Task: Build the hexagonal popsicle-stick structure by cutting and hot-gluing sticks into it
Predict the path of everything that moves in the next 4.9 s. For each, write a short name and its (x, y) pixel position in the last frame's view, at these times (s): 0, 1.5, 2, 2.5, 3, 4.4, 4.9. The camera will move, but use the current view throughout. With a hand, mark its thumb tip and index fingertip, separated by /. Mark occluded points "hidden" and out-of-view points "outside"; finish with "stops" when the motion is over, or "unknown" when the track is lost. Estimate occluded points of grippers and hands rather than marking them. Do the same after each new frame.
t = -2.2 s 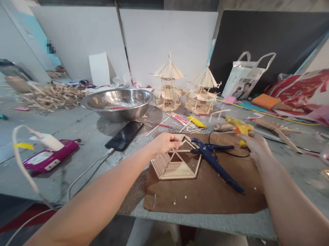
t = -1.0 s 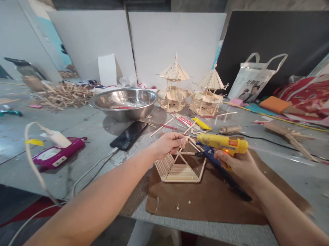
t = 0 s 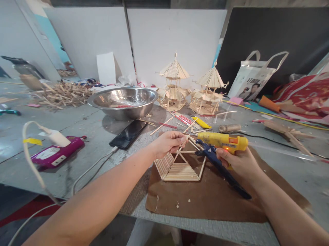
yellow hot glue gun: (226, 142) hidden (218, 152) (219, 152) (220, 152) (230, 143) (231, 144)
short wooden stick piece: (186, 139) (183, 135) (183, 135) (183, 135) (183, 135) (183, 159) (182, 162)
left hand: (188, 139)/(185, 144) (185, 135)/(181, 138) (186, 135)/(182, 138) (186, 135)/(183, 139) (186, 135)/(183, 139) (182, 160)/(182, 162) (182, 162)/(183, 163)

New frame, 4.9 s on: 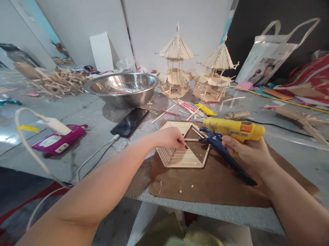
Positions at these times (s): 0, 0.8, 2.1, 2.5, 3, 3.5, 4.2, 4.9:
yellow hot glue gun: (238, 130) (238, 130) (245, 121) (266, 116) (254, 119) (248, 121) (254, 120) (254, 120)
left hand: (184, 149)/(185, 151) (184, 148)/(185, 150) (183, 129)/(179, 133) (181, 125)/(176, 131) (179, 125)/(178, 127) (179, 120)/(178, 123) (162, 109)/(161, 112) (157, 118)/(157, 118)
right hand: (222, 138)/(225, 142) (221, 139)/(224, 141) (230, 125)/(228, 130) (254, 115)/(255, 120) (249, 120)/(249, 129) (251, 120)/(249, 132) (229, 128)/(226, 128) (225, 131)/(221, 131)

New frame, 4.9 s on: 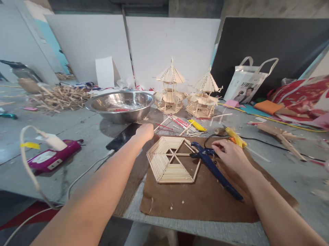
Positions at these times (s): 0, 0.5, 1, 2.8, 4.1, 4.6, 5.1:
long wooden stick: (160, 125) (173, 118) (186, 131) hidden (166, 130) stops
left hand: (153, 134)/(153, 134) (178, 133)/(182, 127) (194, 148)/(197, 141) (176, 126)/(178, 127) (176, 164)/(178, 165) stops
right hand: (214, 146)/(212, 147) (208, 148)/(206, 149) (198, 156)/(197, 155) (207, 150)/(204, 152) stops

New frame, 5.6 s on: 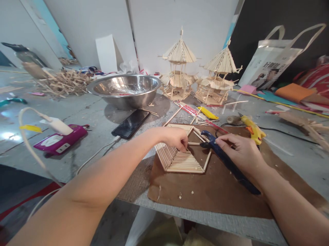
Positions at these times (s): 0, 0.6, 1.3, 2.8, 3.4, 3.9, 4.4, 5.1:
blue ratchet cutter: (221, 152) (221, 152) (221, 152) (220, 151) (236, 123) (246, 120) (255, 126) (218, 135)
short wooden stick piece: (187, 151) (187, 151) (187, 151) (185, 146) (188, 134) (196, 114) (207, 121) (203, 126)
left hand: (184, 152)/(185, 152) (184, 152)/(185, 152) (184, 152)/(185, 152) (188, 147)/(185, 148) (198, 131)/(193, 133) (199, 121)/(194, 127) (211, 131)/(207, 135) (202, 131)/(207, 130)
right hand: (218, 142)/(215, 143) (218, 142)/(215, 143) (218, 142)/(214, 144) (221, 161)/(231, 163) (227, 141)/(230, 139) (232, 140)/(235, 143) unknown

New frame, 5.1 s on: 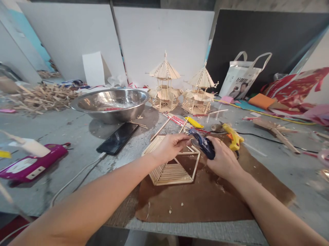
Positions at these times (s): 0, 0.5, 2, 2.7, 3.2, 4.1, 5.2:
short wooden stick piece: (190, 137) (188, 139) (189, 142) (188, 141) (186, 142) (177, 163) (176, 163)
left hand: (189, 142)/(194, 141) (189, 145)/(192, 149) (192, 144)/(190, 153) (191, 145)/(189, 153) (190, 144)/(188, 146) (177, 164)/(177, 163) (176, 165)/(175, 165)
right hand: (207, 156)/(203, 140) (207, 158)/(202, 144) (209, 157)/(205, 147) (207, 156)/(206, 149) (211, 152)/(209, 139) (208, 153)/(206, 143) (206, 154)/(205, 143)

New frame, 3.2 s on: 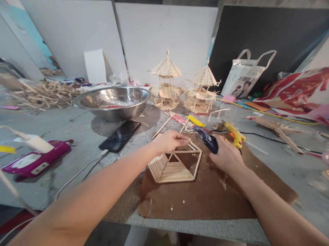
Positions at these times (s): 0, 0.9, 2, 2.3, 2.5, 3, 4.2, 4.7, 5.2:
short wooden stick piece: (188, 140) (178, 161) (177, 161) (177, 161) (178, 161) (178, 162) (177, 161) (177, 161) (184, 152)
left hand: (191, 143)/(190, 145) (179, 162)/(178, 162) (178, 163)/(177, 163) (177, 163)/(176, 163) (177, 163)/(176, 162) (178, 163)/(177, 162) (178, 163)/(176, 162) (178, 163)/(175, 163) (183, 155)/(180, 157)
right hand: (213, 151)/(211, 138) (209, 152)/(207, 141) stops

